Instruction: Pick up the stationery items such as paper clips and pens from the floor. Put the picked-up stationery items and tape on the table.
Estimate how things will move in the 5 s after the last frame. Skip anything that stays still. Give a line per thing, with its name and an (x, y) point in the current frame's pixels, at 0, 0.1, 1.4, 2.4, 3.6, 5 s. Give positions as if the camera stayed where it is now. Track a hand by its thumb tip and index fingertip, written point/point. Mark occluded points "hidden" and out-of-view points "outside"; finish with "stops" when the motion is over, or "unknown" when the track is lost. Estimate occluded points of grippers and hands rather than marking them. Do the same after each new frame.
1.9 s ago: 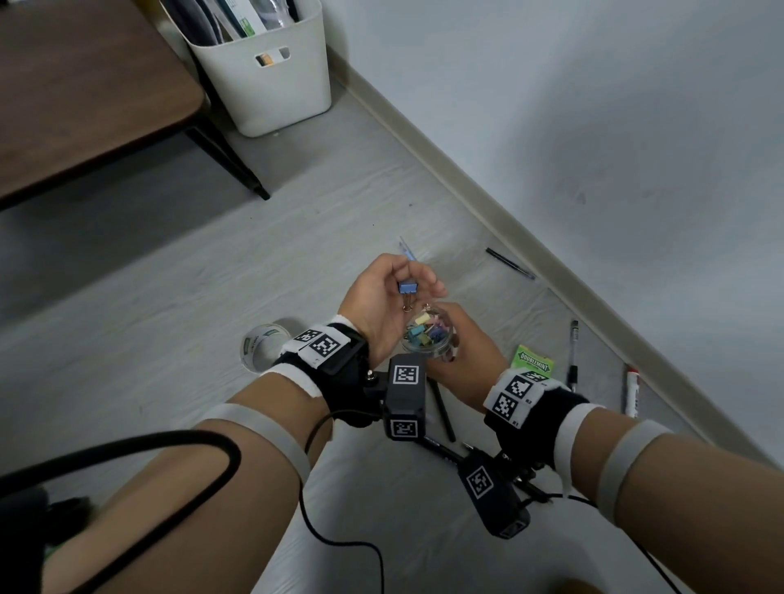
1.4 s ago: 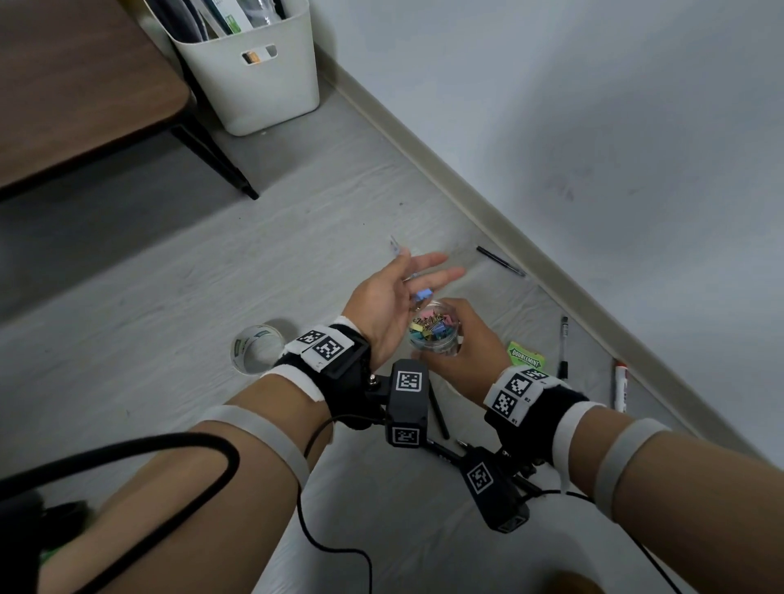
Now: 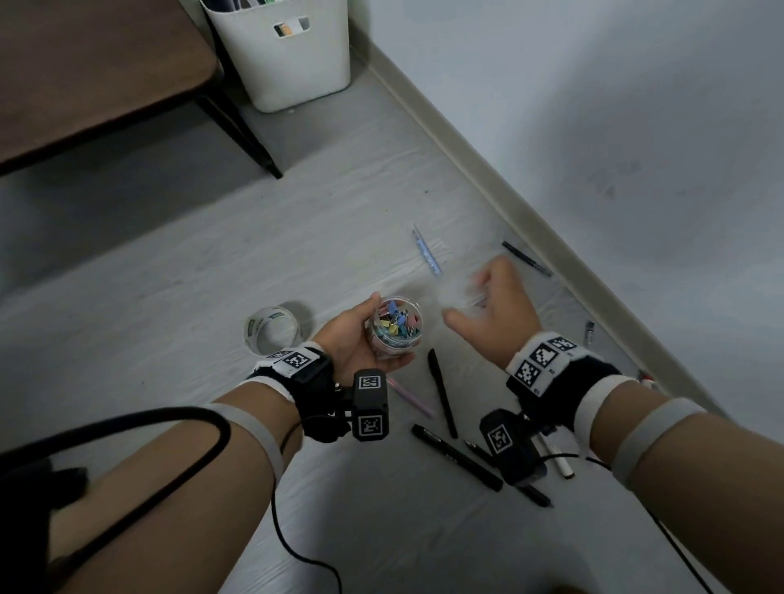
small clear round clip jar: (397, 326) (400, 325) (317, 346) (424, 345) hidden hidden
clear round jar lid: (459, 294) (434, 291) (316, 342) (425, 340) hidden hidden
roll of clear tape: (272, 331) (272, 331) (257, 330) (416, 297) hidden hidden
green Doublemint pack: (542, 362) (542, 362) (542, 362) (527, 370) hidden hidden
left hand: (381, 293)/(408, 316) (384, 292)/(413, 316) (328, 330)/(303, 319) (440, 325)/(430, 325) unknown
right hand: (446, 312)/(477, 290) (428, 309)/(454, 295) (354, 354)/(378, 300) (516, 405)/(536, 345) unknown

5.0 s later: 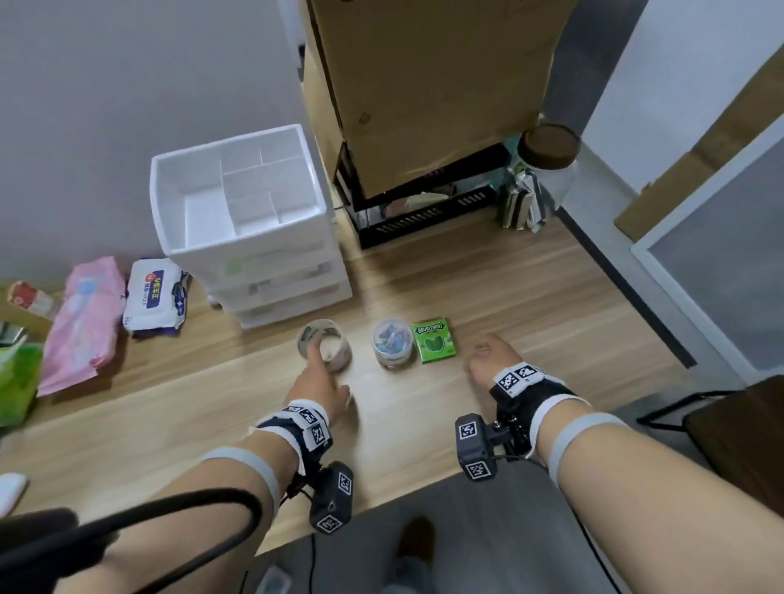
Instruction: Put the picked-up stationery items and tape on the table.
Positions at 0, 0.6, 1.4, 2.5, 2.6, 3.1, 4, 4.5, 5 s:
left hand: (344, 385)/(322, 342) outside outside outside outside outside outside outside outside
right hand: (467, 363)/(467, 348) outside outside outside outside outside outside outside outside

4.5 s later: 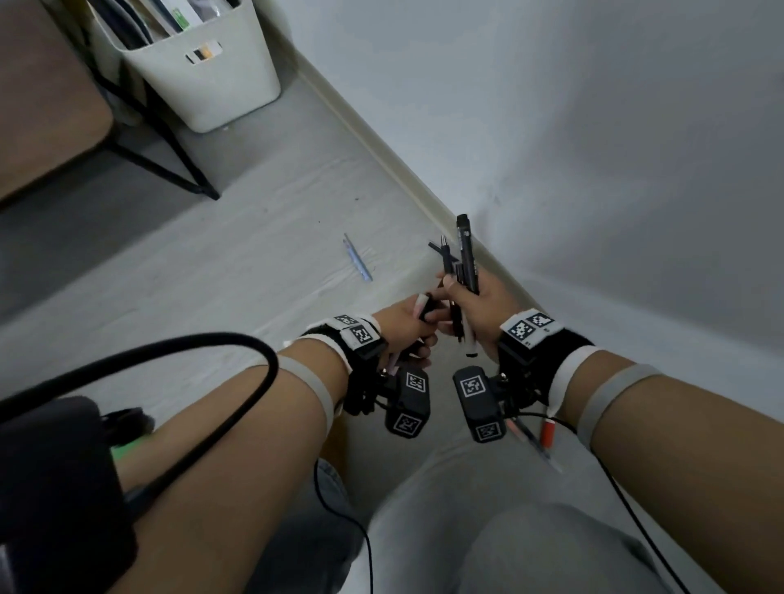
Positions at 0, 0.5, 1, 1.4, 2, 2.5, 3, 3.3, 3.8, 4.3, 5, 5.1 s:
light blue pen: (356, 257) (356, 257) (356, 257) (356, 257) hidden hidden (355, 308) (252, 264) hidden hidden hidden hidden
slim black capped pen: (425, 312) (445, 344) (450, 352) (426, 302) (341, 232) (334, 240) (352, 249) (165, 56) hidden hidden hidden hidden
pink pen: (419, 306) (428, 347) (434, 354) (412, 307) (346, 248) (335, 256) (330, 322) (234, 256) hidden hidden hidden hidden
thick black marker: (467, 255) (525, 366) (514, 395) (505, 353) (472, 306) (419, 261) (447, 222) (348, 18) hidden hidden hidden hidden
white marker with red cap: (548, 430) (548, 430) (531, 382) (517, 335) (467, 286) (412, 241) (423, 199) outside hidden hidden hidden hidden
clear pen with black grip: (502, 337) (502, 337) (502, 337) (502, 337) hidden hidden (423, 285) (105, 391) hidden hidden hidden hidden
dark pen with clear tip: (439, 249) (439, 249) (439, 249) (439, 249) (439, 249) (468, 245) hidden hidden hidden hidden hidden hidden
slim peach pen: (517, 432) (517, 432) (513, 406) hidden hidden hidden (416, 219) outside hidden hidden hidden hidden
left hand: (431, 329)/(439, 324) (453, 356)/(432, 376) (457, 366)/(435, 381) (437, 316)/(419, 331) (355, 253)/(342, 253) (344, 260)/(345, 271) (368, 271)/(363, 288) (260, 80)/(272, 162) unknown
right hand: (445, 276)/(437, 278) (523, 395)/(537, 379) (519, 431)/(538, 410) (512, 374)/(523, 378) (484, 328)/(492, 321) (444, 263)/(448, 250) (423, 258)/(427, 271) (274, 113)/(274, 131) unknown

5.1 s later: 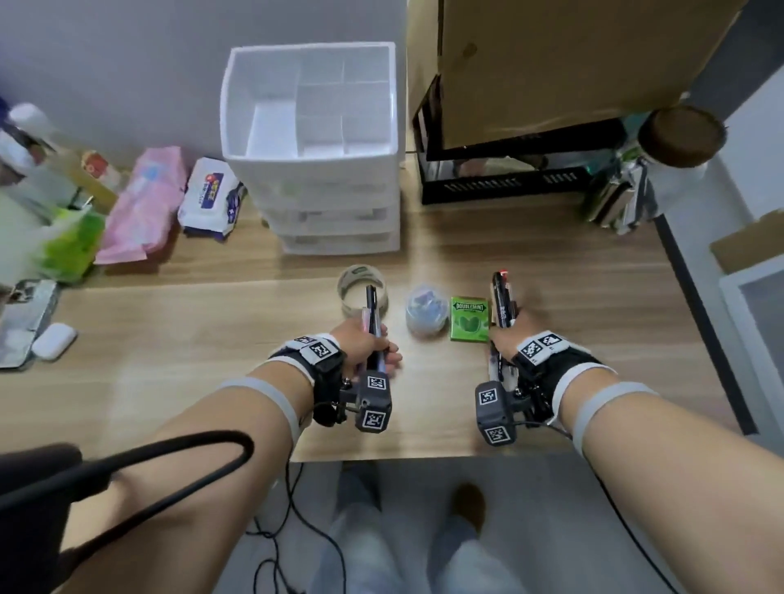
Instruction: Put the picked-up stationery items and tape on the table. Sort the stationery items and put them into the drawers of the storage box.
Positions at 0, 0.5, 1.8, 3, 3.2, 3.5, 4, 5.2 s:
light blue pen: hidden (399, 336) (340, 336) (340, 336) (340, 326) (325, 331) (325, 331) hidden
slim black capped pen: (372, 314) (381, 294) (316, 318) (316, 318) (316, 318) (316, 318) (364, 320) (388, 301)
pink pen: hidden (381, 306) hidden hidden hidden hidden hidden (415, 284)
black pen: hidden hidden hidden (425, 299) (425, 299) (425, 299) (423, 326) (486, 315)
thick black marker: (501, 300) (489, 289) (511, 304) (511, 304) (511, 304) (511, 304) (511, 304) hidden
white marker with black cap: hidden (493, 271) hidden (529, 335) (529, 335) (529, 335) (529, 335) hidden
white marker with red cap: (506, 288) hidden (522, 280) stops
slim peach pen: (494, 306) (464, 289) (462, 278) stops
clear plastic storage drawer: (342, 244) (342, 244) (343, 249) (353, 282) (347, 267) stops
left hand: (387, 351)/(385, 336) (392, 319)/(395, 309) (282, 222)/(252, 195) (293, 224)/(273, 220) (294, 248)/(288, 281) (282, 301)/(293, 341) (355, 346)/(361, 324) (390, 329)/(399, 321)
right hand: (491, 332)/(498, 332) (481, 302)/(499, 285) (336, 247)/(335, 253) (347, 300)/(345, 316) (364, 330)/(364, 320) (390, 342)/(386, 315) (427, 348)/(416, 330) (481, 288)/(488, 296)

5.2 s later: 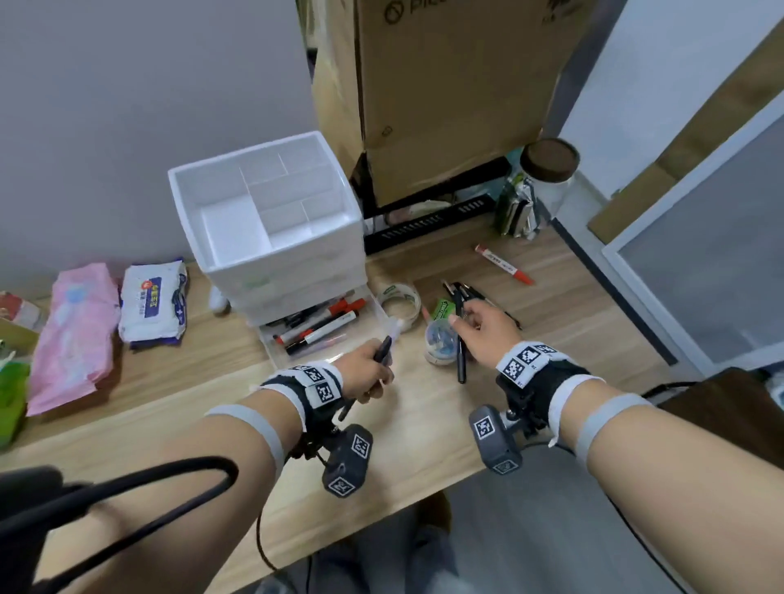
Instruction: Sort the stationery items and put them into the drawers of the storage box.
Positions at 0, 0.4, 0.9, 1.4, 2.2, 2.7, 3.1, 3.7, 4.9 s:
slim black capped pen: (381, 353) (412, 311) (428, 275) (434, 274) (422, 241) (344, 304) (298, 346) (247, 370) (235, 347)
pink pen: (393, 329) (430, 291) (425, 269) (432, 272) (419, 241) hidden hidden hidden hidden
black pen: (461, 337) (428, 323) hidden hidden (428, 246) hidden hidden hidden hidden
thick black marker: hidden hidden (467, 304) (469, 296) (474, 249) (386, 272) (342, 319) (310, 322) (304, 338)
black gel pen: hidden hidden hidden hidden (465, 260) (380, 286) (326, 304) hidden hidden
white marker with red cap: (503, 265) (503, 265) (503, 265) (503, 265) (491, 241) (407, 296) (338, 336) (286, 303) (274, 340)
slim peach pen: (424, 311) (424, 311) (424, 311) (426, 302) (431, 286) (371, 315) hidden hidden hidden
left hand: (384, 376)/(390, 367) (443, 329)/(422, 339) (425, 290)/(415, 289) (422, 293)/(427, 273) (425, 270)/(428, 284) (370, 295)/(382, 308) (326, 319)/(327, 330) (285, 352)/(286, 360) (262, 359)/(270, 344)
right hand: (451, 316)/(458, 321) (433, 292)/(432, 312) (473, 331)/(488, 303) (493, 312)/(495, 309) (491, 273)/(496, 269) (406, 303)/(410, 301) (358, 344)/(369, 345) (351, 325)/(339, 309) (365, 315)/(345, 301)

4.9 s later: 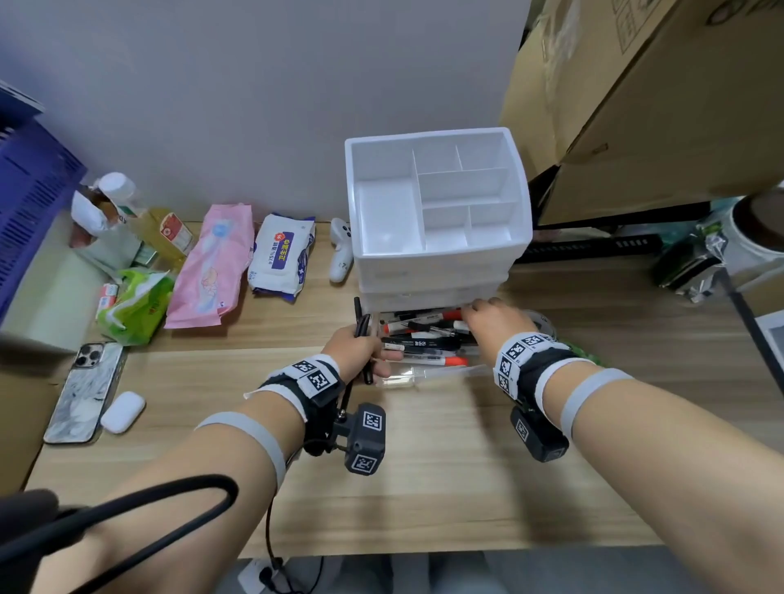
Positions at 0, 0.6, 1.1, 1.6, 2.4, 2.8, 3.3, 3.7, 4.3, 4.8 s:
slim black capped pen: (360, 337) (370, 352) hidden hidden hidden hidden hidden hidden hidden hidden
clear plastic storage drawer: (425, 345) (425, 345) (425, 345) (425, 345) (429, 317) (430, 309) (427, 312) (429, 308) (424, 291) (423, 295)
left hand: (375, 351)/(384, 337) (395, 353)/(380, 368) (451, 346)/(467, 312) (464, 336)/(450, 311) (381, 252)/(361, 232) (375, 253)/(362, 224) (377, 253)/(364, 229) stops
right hand: (487, 337)/(467, 314) (438, 354)/(434, 341) (475, 384)/(486, 405) (450, 376)/(444, 384) (440, 334)/(429, 347) (439, 324)/(428, 336) (436, 328)/(426, 335) (439, 324)/(430, 330) (424, 303)/(415, 297) (428, 283)/(423, 301)

